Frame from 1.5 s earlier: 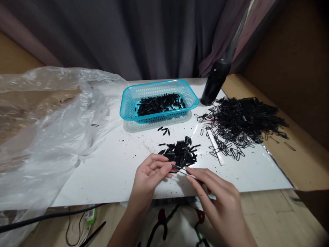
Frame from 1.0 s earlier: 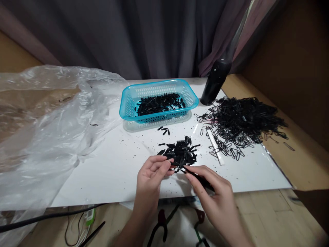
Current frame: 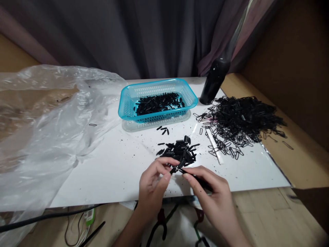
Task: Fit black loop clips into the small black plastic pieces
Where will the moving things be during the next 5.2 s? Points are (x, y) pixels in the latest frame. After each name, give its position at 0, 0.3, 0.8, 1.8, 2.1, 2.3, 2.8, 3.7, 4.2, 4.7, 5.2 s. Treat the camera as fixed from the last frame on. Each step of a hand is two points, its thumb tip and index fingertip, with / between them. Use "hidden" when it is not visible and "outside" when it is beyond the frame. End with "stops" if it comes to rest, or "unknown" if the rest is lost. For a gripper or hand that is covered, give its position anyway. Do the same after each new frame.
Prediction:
black tweezers: (197, 179) (196, 179) (193, 181) (194, 180) (218, 165) (204, 176) (194, 179) (194, 179) (200, 177) stops
small black plastic piece: (173, 171) (166, 169) (171, 169) (175, 168) (179, 176) (172, 167) (173, 169) (175, 171) (174, 170) (161, 145) (158, 129)
left hand: (168, 171)/(168, 183) (164, 168)/(163, 179) (170, 169)/(173, 172) (171, 170)/(177, 174) (174, 174)/(180, 180) (169, 171)/(174, 176) (168, 173)/(173, 179) (172, 174)/(177, 180) (171, 173)/(173, 180) (160, 149)/(161, 153) (155, 137)/(159, 131)
right hand: (187, 175)/(182, 174) (191, 179)/(184, 175) (195, 185)/(183, 177) (198, 187)/(184, 176) (207, 168)/(203, 158) (201, 175)/(192, 167) (197, 183)/(186, 176) (200, 186)/(186, 176) (198, 178)/(190, 172) (201, 181)/(193, 174) (203, 181)/(195, 174)

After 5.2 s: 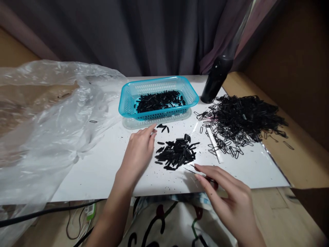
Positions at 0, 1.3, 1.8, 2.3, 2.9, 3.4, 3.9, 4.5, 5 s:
black tweezers: (202, 176) (194, 181) (193, 181) (194, 180) (197, 180) (193, 181) (193, 180) (194, 179) (197, 180)
left hand: (155, 135)/(159, 128) (165, 171)/(168, 174) (170, 172)/(173, 176) (169, 173)/(173, 176) (169, 169)/(171, 173) (170, 174)/(171, 178) (170, 173)/(171, 179) (173, 176)/(176, 181) (171, 176)/(174, 181)
right hand: (202, 179)/(195, 172) (196, 186)/(188, 178) (196, 187)/(187, 178) (199, 187)/(186, 180) (197, 184)/(189, 179) (196, 187)/(187, 180) (200, 187)/(186, 178) (202, 185)/(187, 176) (201, 186)/(191, 178)

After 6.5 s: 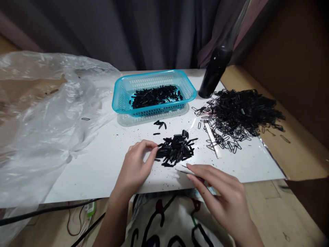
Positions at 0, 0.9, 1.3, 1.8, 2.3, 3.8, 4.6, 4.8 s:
small black plastic piece: (159, 146) (170, 164) (172, 164) (171, 165) (171, 165) (169, 165) (171, 167) (172, 168)
left hand: (156, 149)/(157, 149) (168, 165)/(167, 169) (169, 166)/(167, 170) (170, 168)/(168, 175) (170, 168)/(168, 175) (168, 168)/(165, 173) (170, 169)/(167, 176) (171, 170)/(168, 177)
right hand: (194, 179)/(187, 171) (193, 179)/(184, 170) (195, 178)/(183, 170) (194, 178)/(181, 172) (192, 176)/(181, 174) (195, 177)/(182, 169) (192, 176)/(181, 171) (190, 174)/(182, 172)

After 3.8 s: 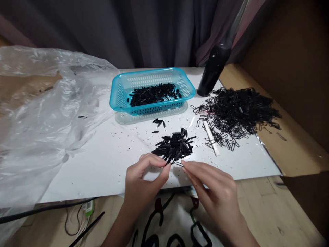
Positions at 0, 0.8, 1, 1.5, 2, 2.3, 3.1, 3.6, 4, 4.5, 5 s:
small black plastic piece: (168, 163) (170, 164) (171, 165) (172, 163) (170, 162) (159, 143) (154, 135) stops
small black plastic piece: hidden hidden hidden hidden hidden hidden hidden (168, 155) (163, 162) (170, 164) (172, 164)
left hand: (166, 165)/(163, 171) (168, 167)/(166, 174) (169, 167)/(166, 175) (169, 166)/(165, 172) (166, 165)/(162, 170) (158, 146)/(156, 150) (156, 146)/(158, 148) (164, 157)/(165, 158) (159, 163)/(157, 173) (171, 166)/(170, 169) (172, 167)/(174, 168)
right hand: (193, 174)/(181, 166) (190, 174)/(180, 169) (188, 171)/(181, 170) (184, 174)/(180, 177) (191, 172)/(181, 166) (192, 170)/(183, 165) (193, 170)/(185, 165) (190, 171)/(183, 165) (190, 175)/(183, 168) (193, 176)/(183, 168) (199, 177)/(184, 169)

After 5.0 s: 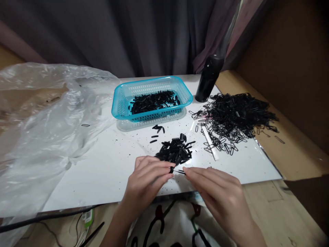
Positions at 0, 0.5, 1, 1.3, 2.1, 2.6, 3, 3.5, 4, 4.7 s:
black tweezers: (192, 177) (194, 192) (193, 179) (192, 179) (193, 178) (202, 174) (194, 183) (195, 180) (192, 181) (192, 180)
small black plastic piece: (171, 170) (173, 167) (172, 172) (172, 172) (173, 172) (173, 179) (173, 177) (175, 174) (174, 174) (168, 176)
left hand: (171, 172)/(174, 173) (172, 169)/(173, 174) (175, 177)/(171, 178) (175, 176)/(172, 178) (175, 177)/(174, 177) (175, 183)/(174, 184) (175, 182)/(171, 181) (176, 177)/(174, 180) (174, 175)/(173, 180) (172, 180)/(168, 180)
right hand: (197, 182)/(182, 174) (195, 189)/(186, 186) (195, 183)/(183, 176) (195, 183)/(182, 177) (198, 183)/(185, 178) (199, 176)/(193, 170) (199, 189)/(186, 183) (201, 186)/(187, 180) (196, 188)/(184, 181) (194, 186)/(185, 179)

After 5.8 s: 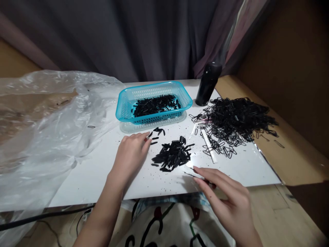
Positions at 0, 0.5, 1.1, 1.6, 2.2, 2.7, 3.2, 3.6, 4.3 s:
black tweezers: (202, 178) (199, 178) (196, 175) (195, 175) (194, 178) (192, 175) (204, 170) (195, 199) (200, 208)
small black plastic piece: hidden hidden (174, 161) (175, 164) (177, 168) (175, 168) (175, 174) (178, 176) (179, 183)
left hand: (151, 140)/(153, 138) (162, 148)/(163, 151) (173, 166)/(177, 156) (173, 167)/(178, 154) (176, 171)/(181, 161) (175, 169)/(175, 149) (179, 178)/(169, 161) (178, 179)/(169, 173) (182, 188)/(167, 186)
right hand: (200, 181)/(194, 174) (198, 180)/(191, 172) (195, 178)/(189, 171) (195, 177)/(188, 170) (199, 181)/(185, 173) (198, 180)/(183, 173) (198, 167)/(192, 161) (191, 185)/(180, 173) (187, 190)/(180, 185)

